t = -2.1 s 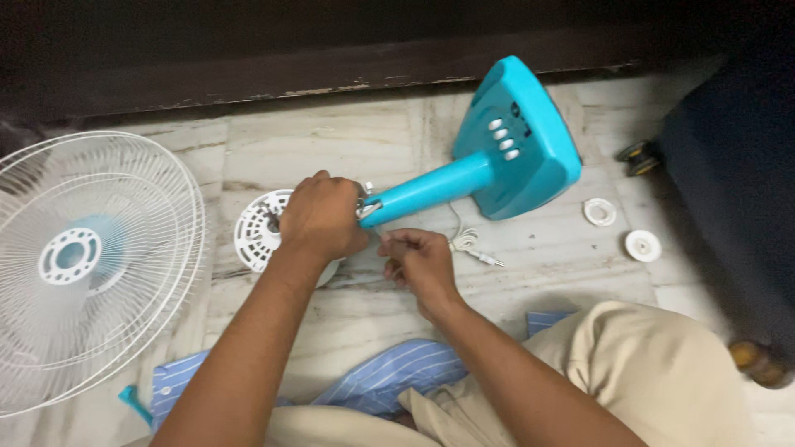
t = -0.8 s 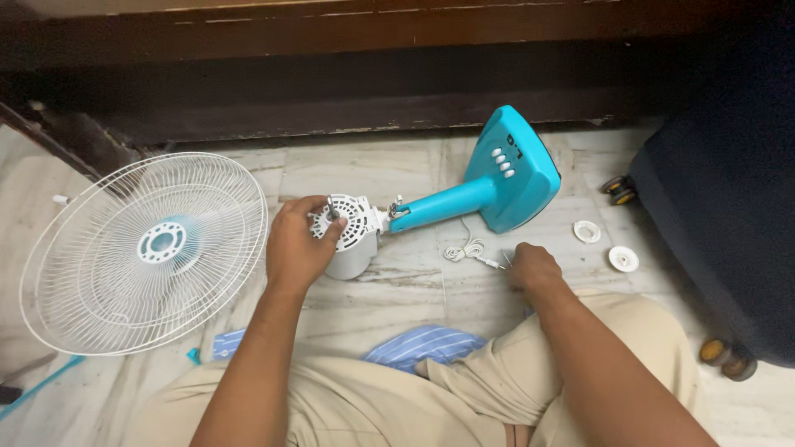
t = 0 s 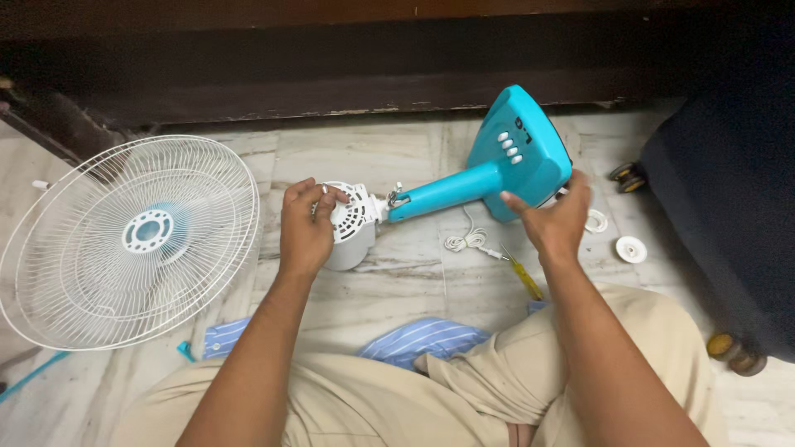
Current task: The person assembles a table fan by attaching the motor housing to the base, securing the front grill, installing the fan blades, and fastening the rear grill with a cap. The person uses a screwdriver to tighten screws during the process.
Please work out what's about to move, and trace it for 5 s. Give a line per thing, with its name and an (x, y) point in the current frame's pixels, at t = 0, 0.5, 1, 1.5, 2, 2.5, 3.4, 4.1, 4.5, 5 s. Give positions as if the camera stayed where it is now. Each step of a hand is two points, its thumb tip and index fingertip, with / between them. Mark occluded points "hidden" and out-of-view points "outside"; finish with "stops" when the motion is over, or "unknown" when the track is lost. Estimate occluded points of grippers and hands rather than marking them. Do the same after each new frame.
teal fan stand with white motor: (450, 191) (453, 196) (429, 202) stops
white wire grill with open hub: (148, 231) (148, 231) (148, 231) (148, 231) (118, 238) (59, 188) (329, 149) (331, 176) (334, 188) (336, 206)
left hand: (328, 195)/(341, 199) (332, 192)/(342, 200) (210, 183)/(197, 175) (38, 329)/(46, 332) (64, 308)/(68, 310) (32, 308)/outside (149, 241)/(149, 185) (164, 207)/(175, 181) (171, 203)/(193, 188) (176, 193)/(211, 206)
right hand: (507, 193)/(555, 177) (526, 190)/(555, 186) (531, 172)/(577, 157) (437, 189)/(444, 187) (424, 195)/(427, 190) (421, 198)/(424, 192) (492, 141)/(482, 121) (496, 148)/(470, 162) (480, 165)/(463, 180) (464, 181)/(457, 202)

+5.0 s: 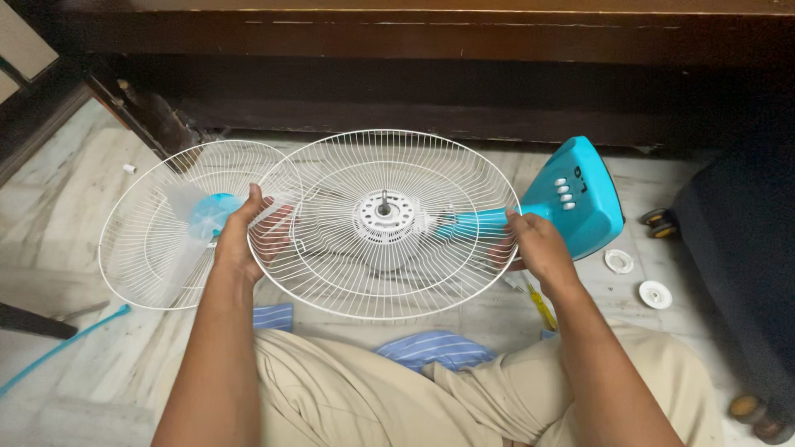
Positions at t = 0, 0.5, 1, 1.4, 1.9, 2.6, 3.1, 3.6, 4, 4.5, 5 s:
left hand: (251, 184)/(275, 200) (252, 187)/(264, 205) (257, 193)/(261, 205) (259, 193)/(263, 203) (263, 193)/(261, 197) (267, 206)/(260, 207) (267, 224)/(250, 216) (272, 221)/(255, 216) (276, 220)/(255, 214) (272, 213)/(253, 217) (286, 212)/(263, 208)
right hand: (512, 210)/(502, 229) (501, 225)/(498, 234) (499, 224)/(501, 238) (490, 230)/(502, 249) (489, 238)/(497, 249) (502, 215)/(506, 234) (502, 211)/(507, 227) (505, 204)/(505, 225) (498, 209)/(502, 226) (505, 203)/(502, 226) (502, 211)/(502, 233)

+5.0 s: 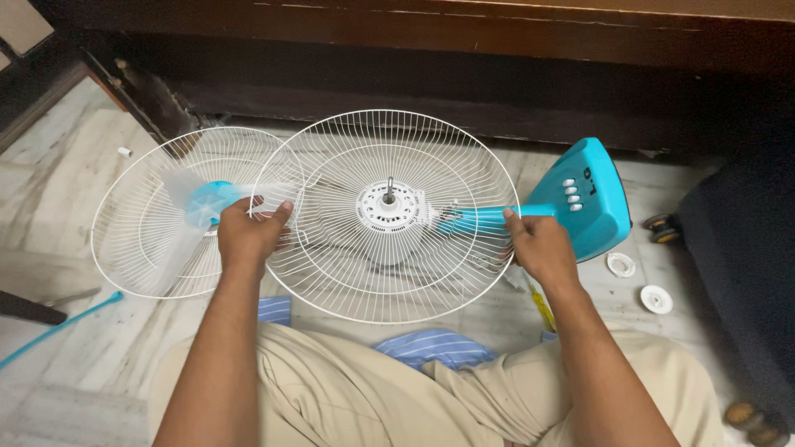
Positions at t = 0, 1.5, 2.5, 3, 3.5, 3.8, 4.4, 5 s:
white plastic ring nut: (620, 264) (646, 276) (678, 188) (413, 186) (401, 203) (393, 208) stops
left hand: (289, 205)/(265, 201) (651, 294)/(639, 251) (672, 213)/(693, 173) (416, 179)/(403, 165) (395, 190)/(390, 189) (384, 198)/(380, 199) (380, 194)/(376, 195) (379, 202)/(373, 195)
right hand: (508, 211)/(507, 233) (649, 268)/(646, 271) (699, 181)/(683, 177) (432, 188)/(428, 176) (414, 213)/(411, 192) (406, 219)/(407, 187) (400, 235)/(403, 200) (400, 235)/(399, 200)

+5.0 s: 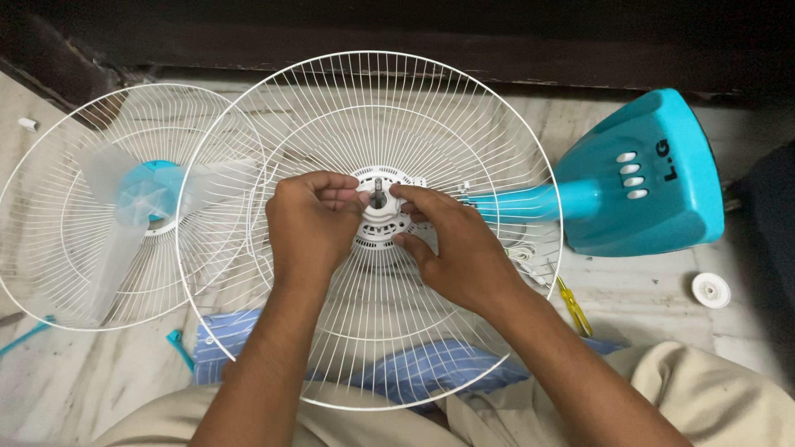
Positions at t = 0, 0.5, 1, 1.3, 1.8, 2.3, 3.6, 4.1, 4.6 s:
left hand: (363, 197)/(354, 187) (365, 199)/(357, 186) (372, 215)/(361, 189) (391, 227)/(361, 187) (395, 221)/(366, 187) (367, 220)/(366, 172) (400, 243)/(366, 174) (359, 219)/(351, 174) (383, 238)/(361, 174)
right hand: (396, 246)/(391, 195) (396, 246)/(393, 195) (393, 249)/(393, 201) (402, 250)/(392, 199) (395, 253)/(394, 196) (396, 252)/(400, 187) (435, 239)/(405, 188) (432, 250)/(399, 193) (427, 252)/(404, 191)

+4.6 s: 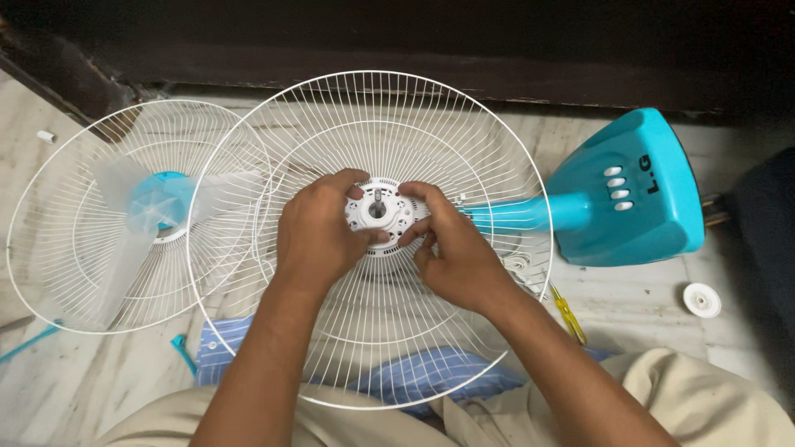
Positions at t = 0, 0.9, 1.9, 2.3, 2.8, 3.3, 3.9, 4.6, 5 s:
left hand: (384, 243)/(364, 182) (368, 230)/(352, 181) (380, 230)/(352, 189) (377, 228)/(357, 187) (404, 233)/(367, 194) (367, 223)/(354, 183) (407, 235)/(365, 193) (380, 229)/(367, 177) (361, 214)/(357, 168)
right hand: (427, 257)/(405, 198) (415, 255)/(399, 195) (409, 253)/(391, 208) (410, 250)/(409, 192) (408, 252)/(407, 189) (406, 254)/(402, 196) (415, 270)/(397, 173) (418, 254)/(402, 184) (420, 257)/(402, 202)

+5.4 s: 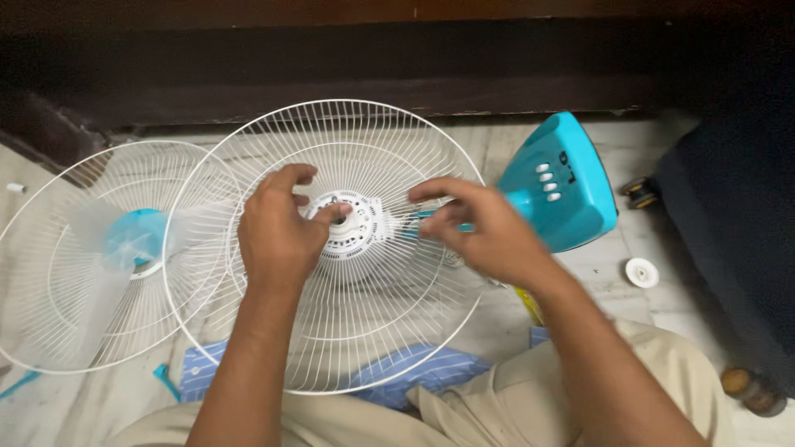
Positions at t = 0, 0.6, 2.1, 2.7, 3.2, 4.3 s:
translucent three-blade fan propeller: (133, 242) (133, 242) (62, 223) (343, 147) (387, 136) (343, 191)
left hand: (344, 212)/(311, 178) (322, 185)/(294, 166) (113, 253)/(72, 276) (409, 260)/(338, 243) (369, 246)/(355, 233) (261, 217)/(318, 212)
right hand: (430, 233)/(417, 201) (506, 201)/(497, 187) (387, 256)/(385, 242) (421, 264)/(413, 219) (442, 243)/(432, 200) (410, 241)/(407, 208)

